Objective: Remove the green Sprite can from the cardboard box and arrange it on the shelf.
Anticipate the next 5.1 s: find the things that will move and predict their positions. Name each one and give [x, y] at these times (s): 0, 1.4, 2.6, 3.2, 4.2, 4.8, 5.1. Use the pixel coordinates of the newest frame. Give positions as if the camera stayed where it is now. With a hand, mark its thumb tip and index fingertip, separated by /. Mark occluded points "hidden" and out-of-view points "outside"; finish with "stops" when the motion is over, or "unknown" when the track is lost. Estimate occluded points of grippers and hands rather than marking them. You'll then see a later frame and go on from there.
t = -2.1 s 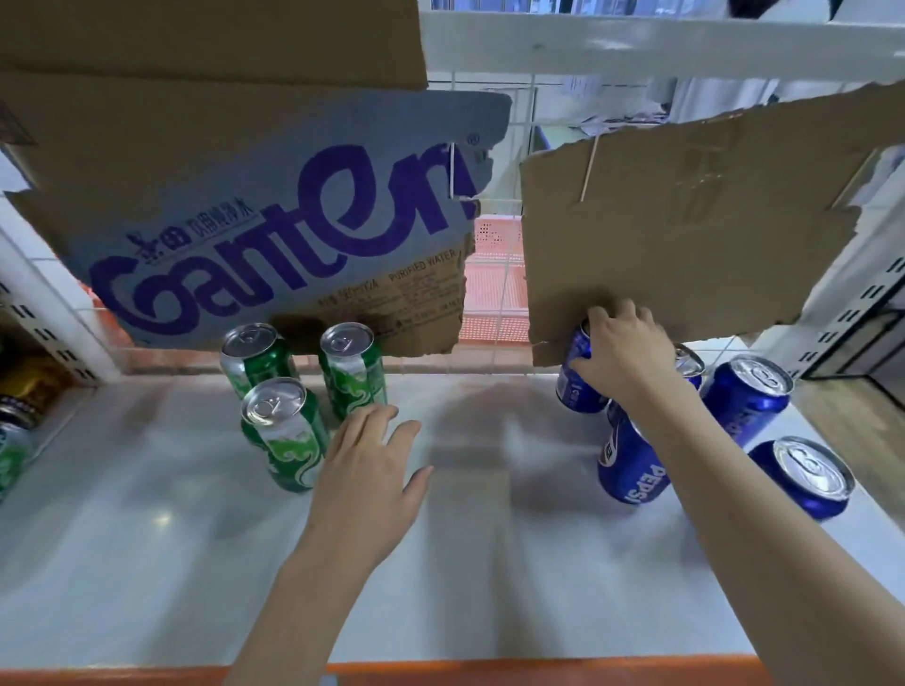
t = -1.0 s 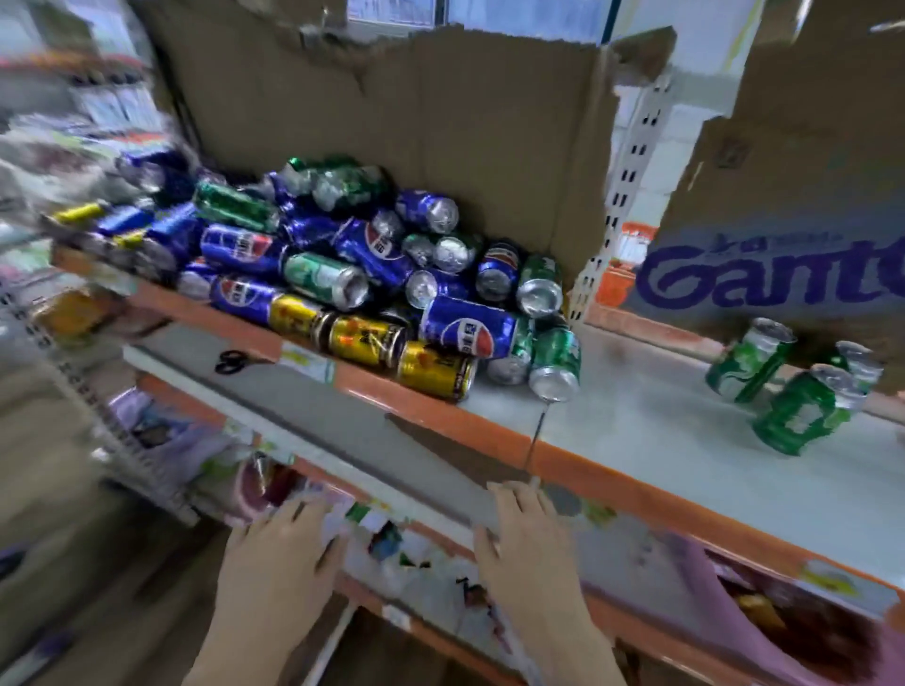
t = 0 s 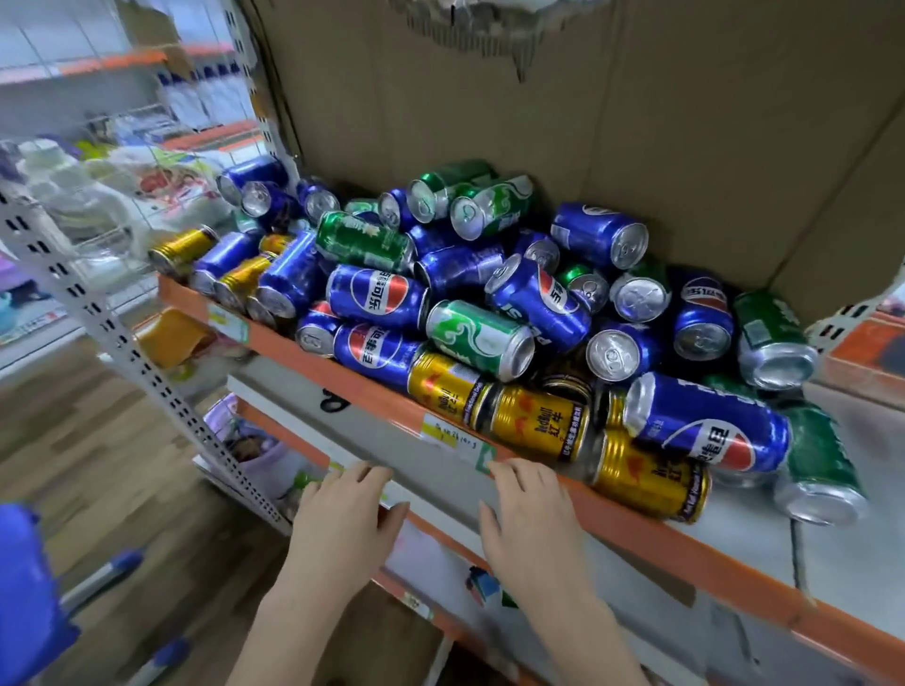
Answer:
green Sprite can: [365, 242] [365, 242] [355, 189] [422, 216] [312, 259] [438, 508] outside
green Sprite can: [450, 190] [450, 190] [450, 190] [451, 179] [254, 204] [355, 401] [624, 602]
left hand: [409, 492]/[398, 460] [254, 279]/[256, 259] [329, 218]/[340, 201] [447, 223]/[466, 167] [266, 261]/[271, 192] [356, 452]/[414, 391] [633, 646]/[683, 535]
right hand: [476, 536]/[488, 488] [330, 263]/[354, 241] [344, 221]/[369, 155] [414, 251]/[453, 183] [327, 298]/[371, 239] [433, 517]/[515, 507] outside

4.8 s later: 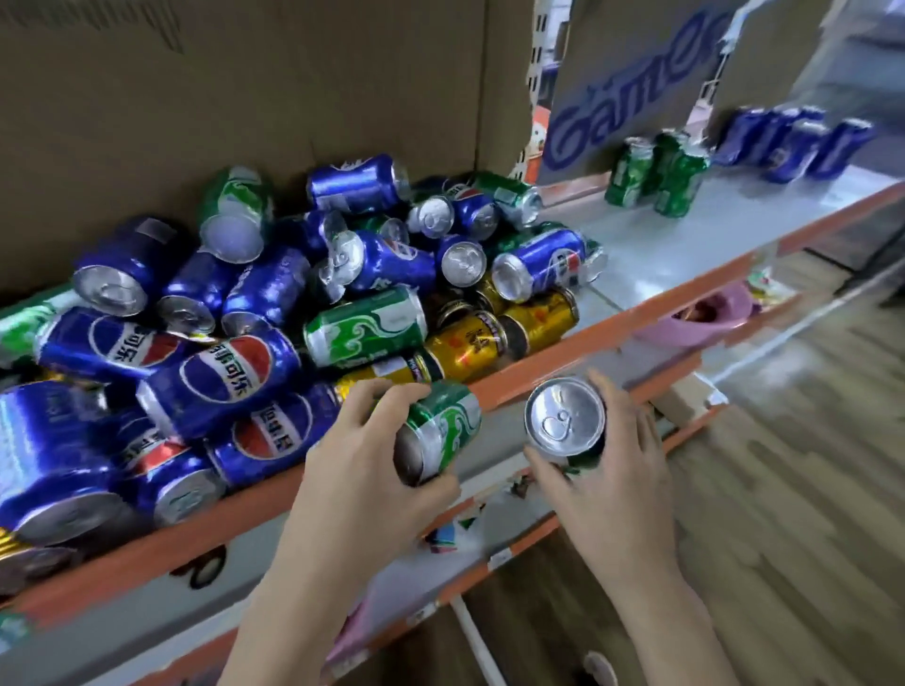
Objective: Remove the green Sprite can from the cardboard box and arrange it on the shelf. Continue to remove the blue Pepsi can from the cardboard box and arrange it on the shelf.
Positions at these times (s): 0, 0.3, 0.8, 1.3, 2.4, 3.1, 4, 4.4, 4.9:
green Sprite can: [566, 421] [715, 359] [769, 279] [739, 214] [697, 176] stops
green Sprite can: [436, 430] [645, 354] [722, 266] [679, 204] [658, 181] stops
left hand: [455, 477]/[433, 389] [678, 371]/[646, 301] [751, 274]/[722, 230] [702, 213]/[686, 173] [675, 175]/[654, 137] [635, 419]/[613, 411] outside outside [2, 508]/outside
right hand: [527, 454]/[579, 376] [687, 388]/[733, 320] [744, 300]/[782, 247] [717, 234]/[750, 189] [706, 196]/[717, 148] [655, 340]/[636, 320] [286, 549]/[256, 501] [62, 493]/[52, 447] [173, 419]/[167, 363]

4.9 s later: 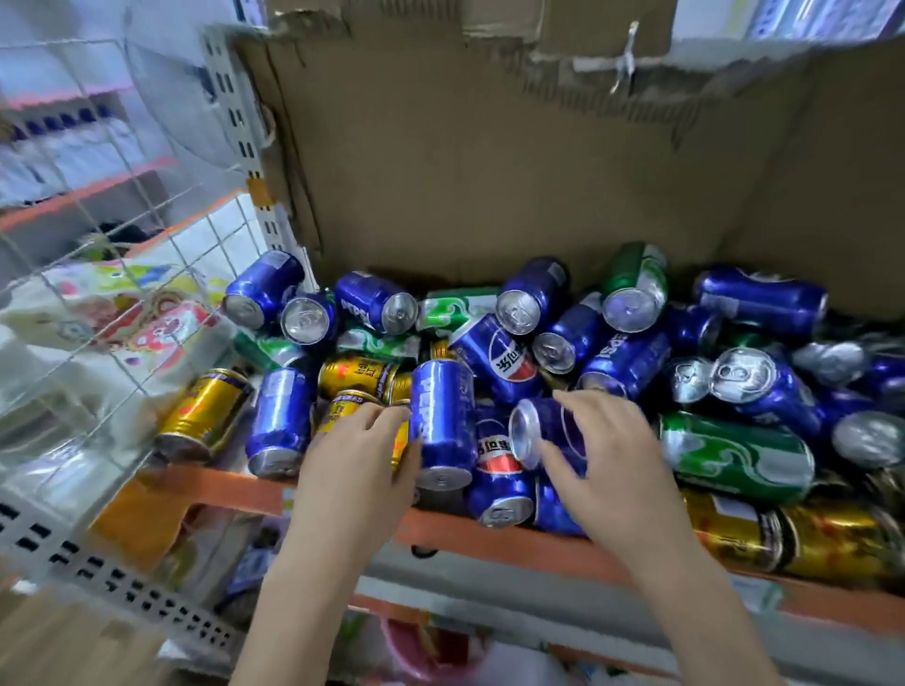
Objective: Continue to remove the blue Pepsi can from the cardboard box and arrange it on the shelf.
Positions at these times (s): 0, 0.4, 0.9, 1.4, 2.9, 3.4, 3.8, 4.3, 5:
blue Pepsi can: [443, 423] [443, 415] [452, 431] [439, 392] outside outside outside outside outside
blue Pepsi can: [552, 433] [548, 431] [547, 432] [559, 397] hidden outside outside outside outside
left hand: [416, 445]/[405, 427] [475, 462]/[438, 408] [499, 393]/[441, 340] [472, 370]/[433, 297] outside outside outside outside outside
right hand: [539, 447]/[553, 397] [534, 471]/[534, 366] [539, 471]/[526, 395] [525, 441]/[550, 359] unknown

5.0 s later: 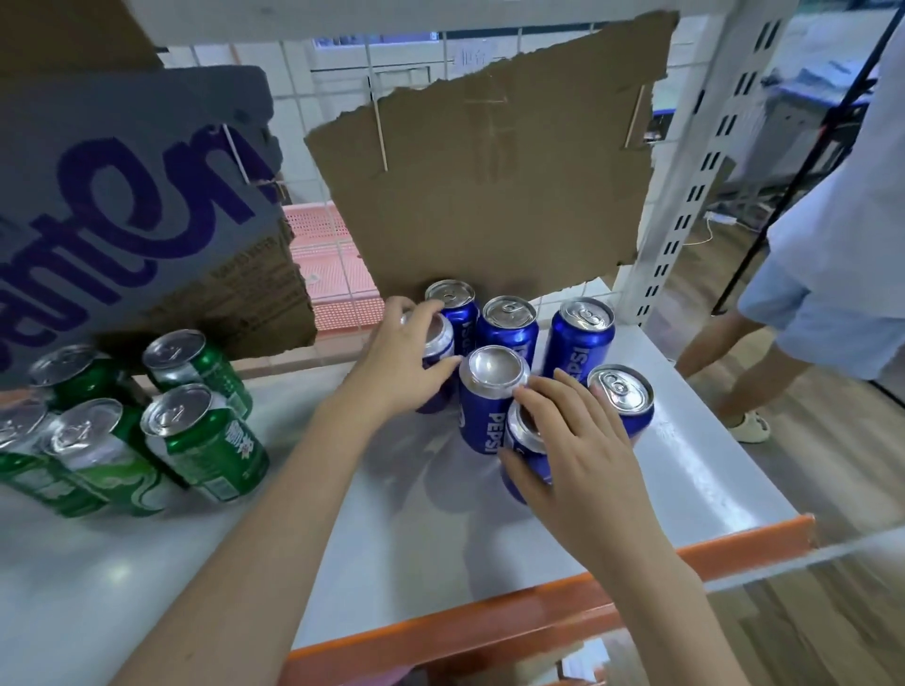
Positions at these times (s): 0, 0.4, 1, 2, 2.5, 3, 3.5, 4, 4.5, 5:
blue Pepsi can: [530, 446] [527, 443] [547, 437] stops
left hand: [458, 356]/[441, 298] [451, 334]/[429, 297] outside outside outside outside outside outside outside outside
right hand: [509, 453]/[521, 397] [501, 441]/[515, 394] outside/[176, 667] outside outside outside outside outside outside outside

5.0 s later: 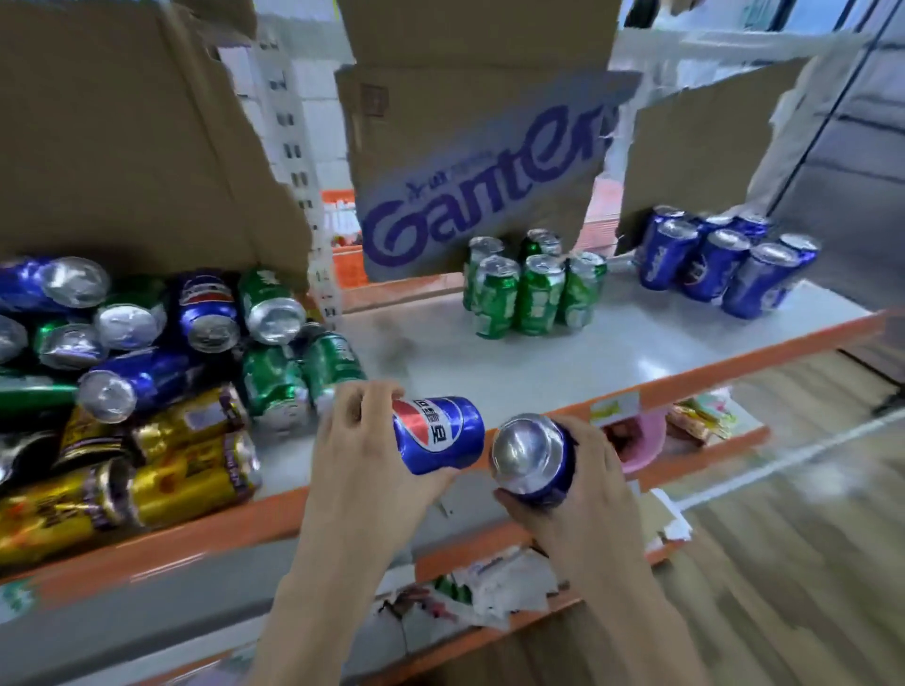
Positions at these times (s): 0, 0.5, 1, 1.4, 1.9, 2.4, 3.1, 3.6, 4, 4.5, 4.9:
blue Pepsi can: [533, 458] [732, 383] [758, 302] [812, 282] [823, 264] [824, 265] hidden hidden hidden hidden hidden
blue Pepsi can: [436, 433] [658, 378] [697, 304] [741, 287] [748, 289] [759, 272] hidden hidden hidden hidden hidden
left hand: [453, 480]/[399, 398] [685, 406]/[646, 343] [702, 337]/[695, 272] [752, 323]/[754, 259] [772, 323]/[756, 264] [769, 289]/[766, 226] [578, 583]/[554, 572] [367, 677]/[336, 668] [46, 567]/[1, 561] outside outside
right hand: [495, 498]/[547, 421] [694, 412]/[740, 356] [726, 328]/[757, 278] [777, 303]/[811, 264] [788, 289]/[816, 245] [796, 286]/[812, 248] [618, 469]/[600, 428] [436, 506]/[430, 454] [220, 410]/[223, 373] [81, 351]/[82, 316] outside

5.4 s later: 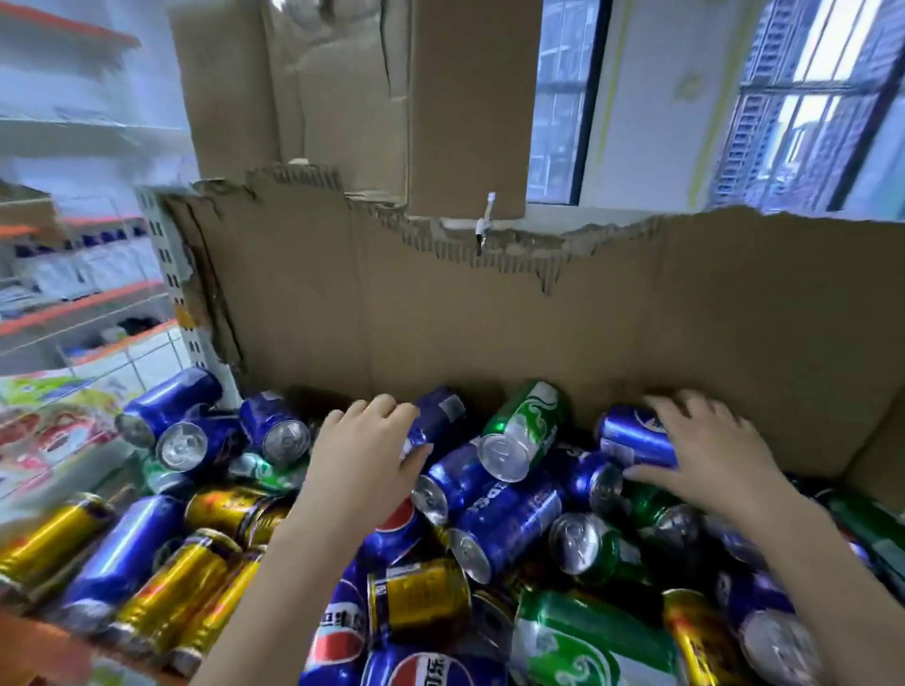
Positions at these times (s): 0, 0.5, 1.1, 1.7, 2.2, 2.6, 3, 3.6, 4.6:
blue Pepsi can: [431, 420] [436, 423] [442, 394] [578, 534] outside hidden outside outside outside
blue Pepsi can: [639, 438] [638, 439] [669, 469] [810, 670] outside hidden hidden outside outside
left hand: [416, 467]/[405, 438] [464, 425]/[431, 383] [467, 407]/[419, 387] [666, 610]/[552, 450] unknown
right hand: [616, 462]/[641, 386] [625, 466]/[647, 395] [654, 510]/[695, 432] outside/[867, 645] outside unknown

